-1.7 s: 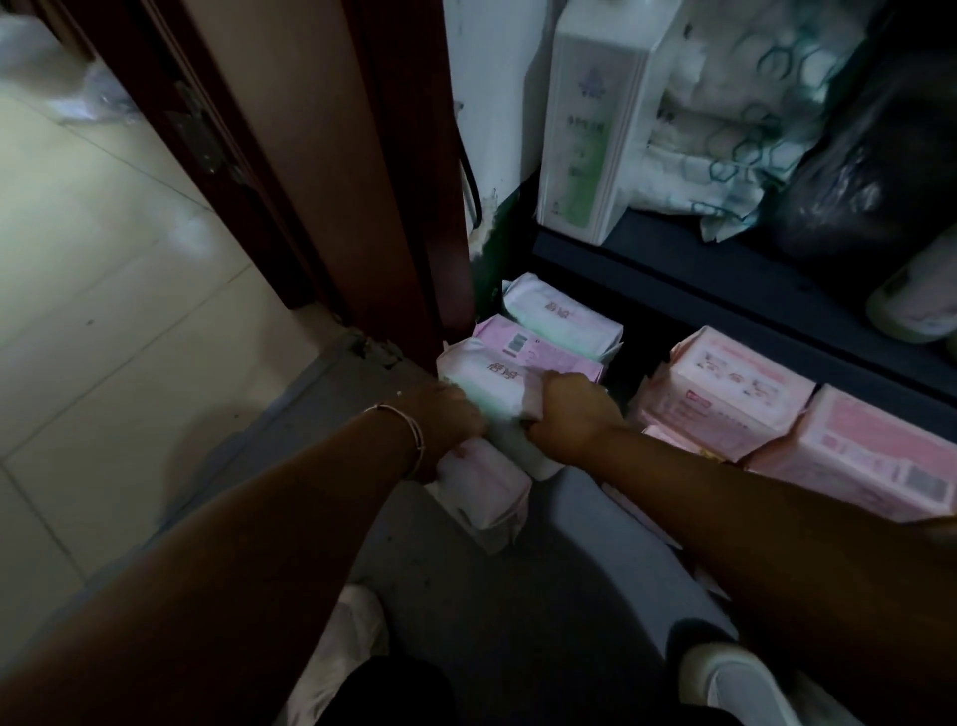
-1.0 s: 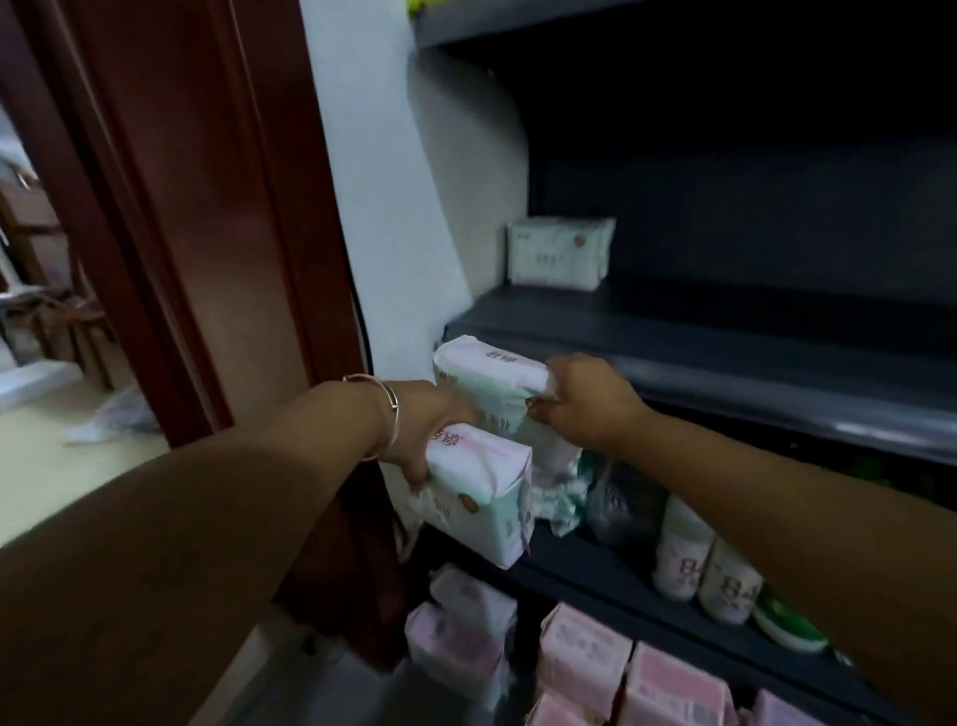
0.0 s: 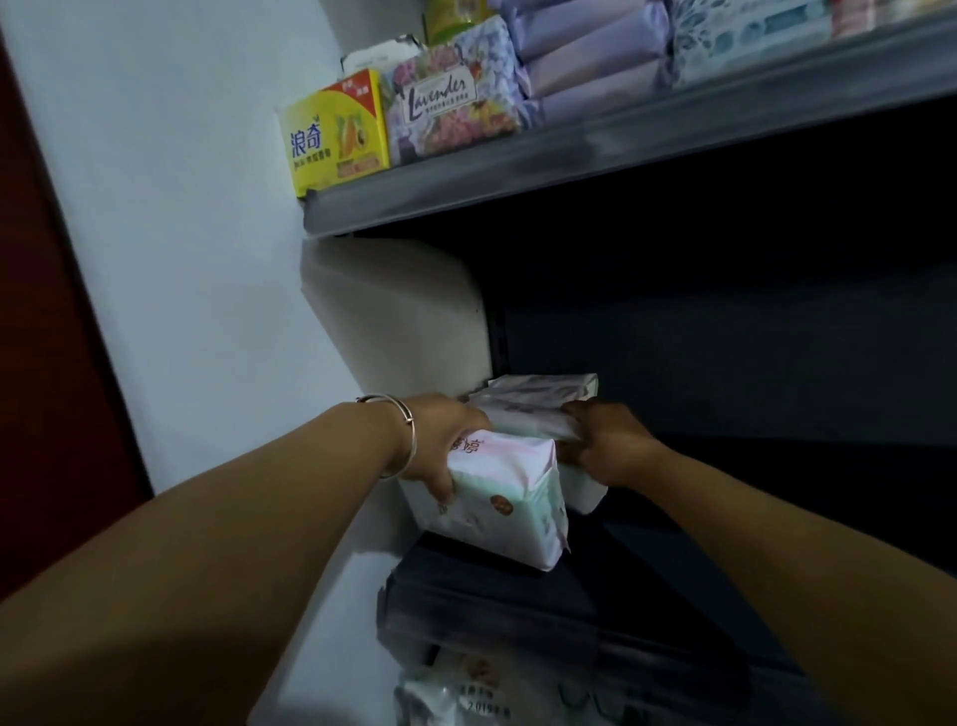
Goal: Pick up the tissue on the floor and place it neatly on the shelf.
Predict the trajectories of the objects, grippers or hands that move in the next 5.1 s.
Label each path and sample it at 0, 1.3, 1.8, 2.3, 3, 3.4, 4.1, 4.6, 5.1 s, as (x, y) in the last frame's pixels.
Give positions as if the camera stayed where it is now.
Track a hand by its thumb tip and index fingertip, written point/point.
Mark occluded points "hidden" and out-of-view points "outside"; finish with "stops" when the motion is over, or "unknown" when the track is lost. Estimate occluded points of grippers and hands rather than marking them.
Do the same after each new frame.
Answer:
white and mint tissue pack: (538, 431) (526, 430) (517, 392) (532, 430) (514, 415) (514, 415) (514, 415) hidden hidden
white and mint tissue pack: (490, 497) (480, 491) (478, 493) (479, 488) (497, 477) (495, 480) (516, 483) (508, 462) (508, 462)
left hand: (456, 497)/(485, 447) (445, 492)/(477, 443) (444, 490)/(474, 447) (449, 487)/(478, 443) (479, 480)/(500, 419) (448, 451)/(479, 400) (429, 510)/(457, 464) outside outside
right hand: (550, 446)/(558, 417) (533, 439)/(540, 404) (553, 381)/(562, 354) (543, 433)/(549, 408) (517, 441)/(522, 416) (515, 463)/(527, 425) (534, 461)/(554, 428) outside outside

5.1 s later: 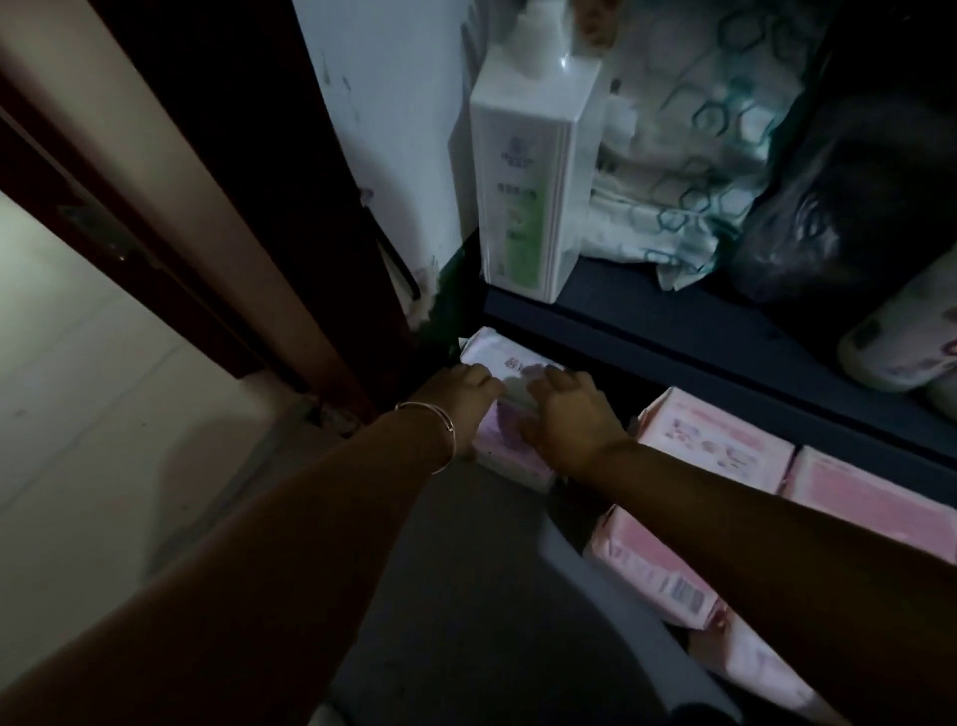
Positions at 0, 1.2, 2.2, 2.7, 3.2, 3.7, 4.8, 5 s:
white and mint tissue pack: (505, 364) (524, 327) hidden hidden hidden outside outside outside
white and mint tissue pack with pink base: (505, 442) (476, 459) hidden hidden outside outside outside outside
left hand: (476, 440)/(503, 383) (421, 436)/(483, 359) unknown
right hand: (508, 409)/(523, 365) (562, 360)/(586, 337) unknown

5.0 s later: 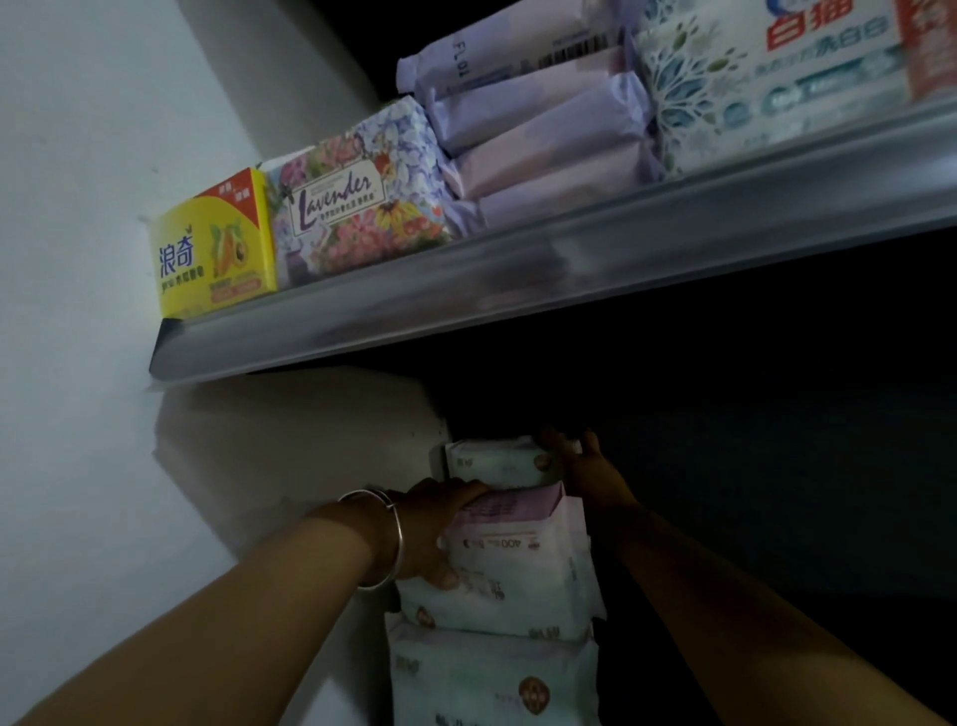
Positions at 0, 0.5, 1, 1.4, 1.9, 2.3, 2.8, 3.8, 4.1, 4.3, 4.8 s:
white and mint tissue pack with pink base: (501, 566) (506, 557) (565, 581) outside (406, 725) stops
left hand: (462, 575)/(495, 471) (458, 594)/(484, 480) outside/(532, 681) outside outside unknown
right hand: (536, 466)/(553, 424) (587, 508)/(547, 512) outside/(583, 637) outside/(443, 622) outside unknown

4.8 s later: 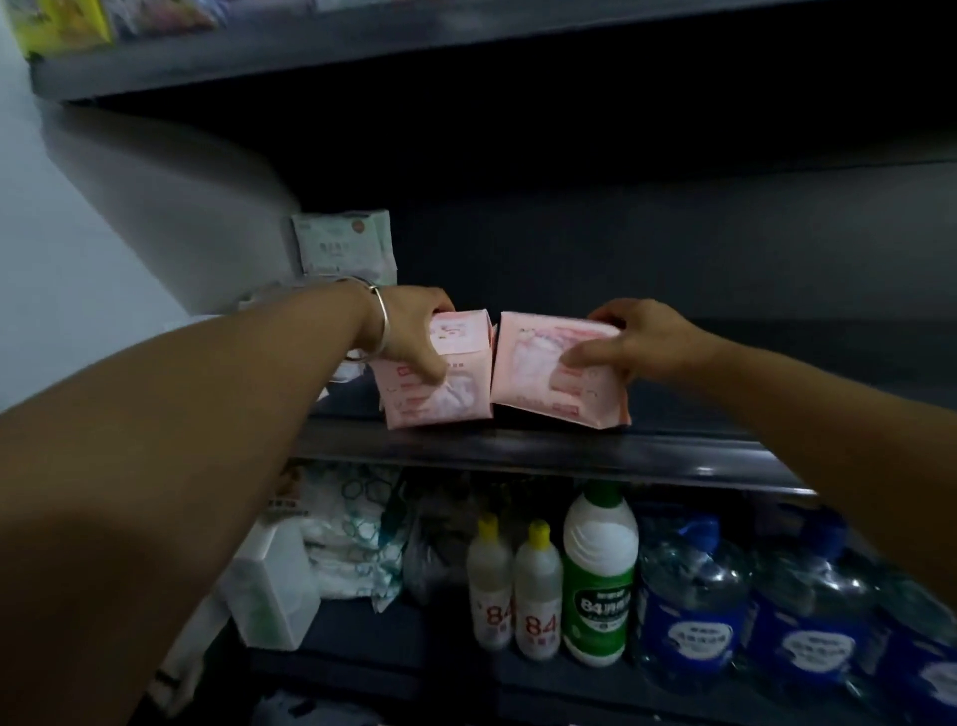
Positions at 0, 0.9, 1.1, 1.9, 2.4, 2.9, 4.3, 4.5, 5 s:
pink tissue pack: (438, 370) (464, 312) (459, 326) (433, 345) (434, 345) (448, 340) (460, 352) (460, 351) (470, 305)
pink tissue pack: (559, 370) (521, 295) (509, 311) (511, 343) (514, 318) (516, 271) (458, 292) (460, 282) (460, 282)
left hand: (441, 379)/(455, 322) (453, 335)/(462, 275) (449, 350)/(455, 285) (459, 308)/(433, 293) (476, 328)/(456, 304) (508, 289)/(506, 275) (413, 352)/(459, 310) (417, 353)/(453, 309) (446, 264)/(435, 255)
right hand: (561, 362)/(574, 334) (523, 331)/(553, 268) (513, 343)/(536, 287) (501, 349)/(515, 318) (535, 349)/(520, 279) (528, 310)/(541, 240) (483, 294)/(481, 287) (486, 286)/(489, 271) (458, 294)/(468, 272)

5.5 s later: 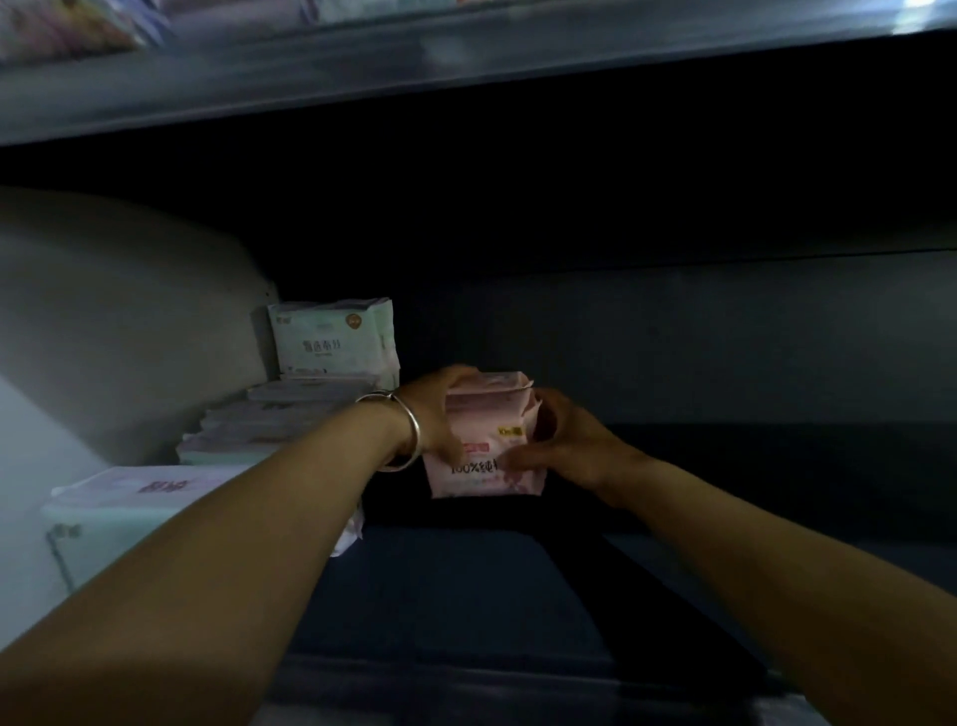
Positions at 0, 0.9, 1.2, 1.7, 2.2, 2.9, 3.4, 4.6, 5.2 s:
pink tissue pack: hidden hidden hidden outside outside outside outside (452, 476) (453, 473)
pink tissue pack: hidden hidden hidden outside outside outside hidden (472, 340) (467, 350)
left hand: (467, 465)/(475, 374) (448, 455)/(441, 447) (434, 528)/(441, 484) outside outside outside outside (465, 475)/(483, 420) (470, 475)/(491, 425)
right hand: (499, 467)/(506, 407) (500, 463)/(509, 443) (537, 554)/(541, 524) outside outside outside outside (474, 341)/(483, 300) (483, 363)/(480, 312)

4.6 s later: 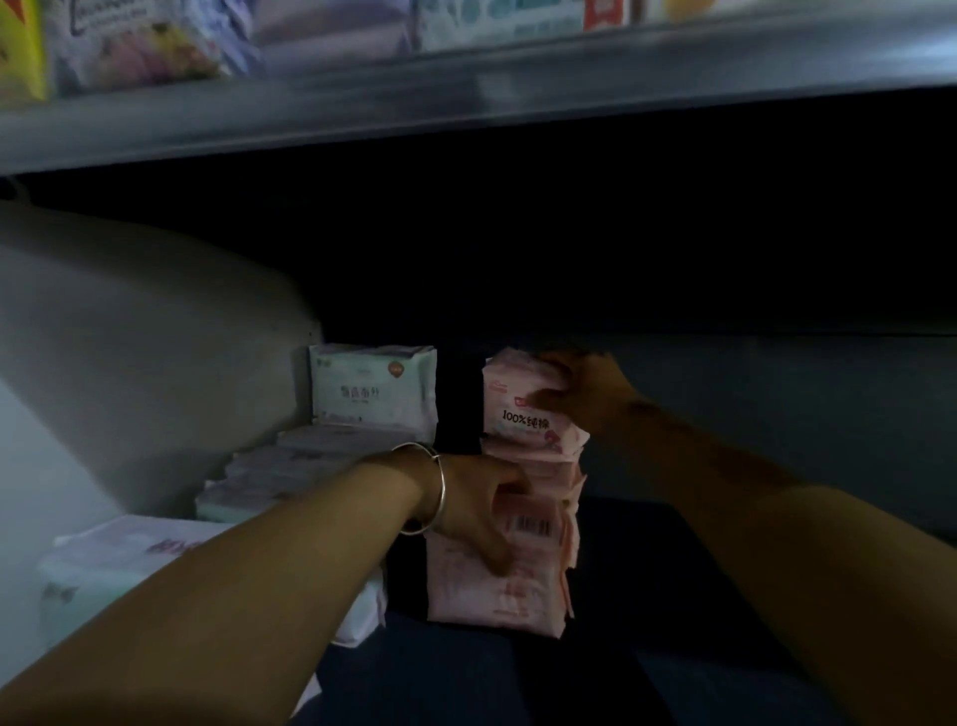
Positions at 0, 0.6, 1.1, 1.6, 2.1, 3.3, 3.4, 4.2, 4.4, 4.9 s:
pink tissue pack: (501, 566) (502, 561) (497, 577) (544, 549) (542, 555) (525, 437) stops
pink tissue pack: (531, 404) (521, 413) (559, 451) (559, 451) (559, 451) (559, 451) (559, 451) hidden hidden hidden
left hand: (511, 562)/(532, 494) (517, 561)/(541, 500) (515, 574)/(521, 482) (495, 534)/(492, 446) (467, 598)/(473, 545) (483, 563)/(483, 529) (480, 591)/(482, 556) outside outside outside
right hand: (525, 401)/(536, 356) (529, 424)/(529, 368) (542, 446)/(533, 475) (570, 531)/(576, 494) (564, 579)/(564, 494) (564, 497)/(584, 428) (571, 560)/(568, 473) outside outside outside

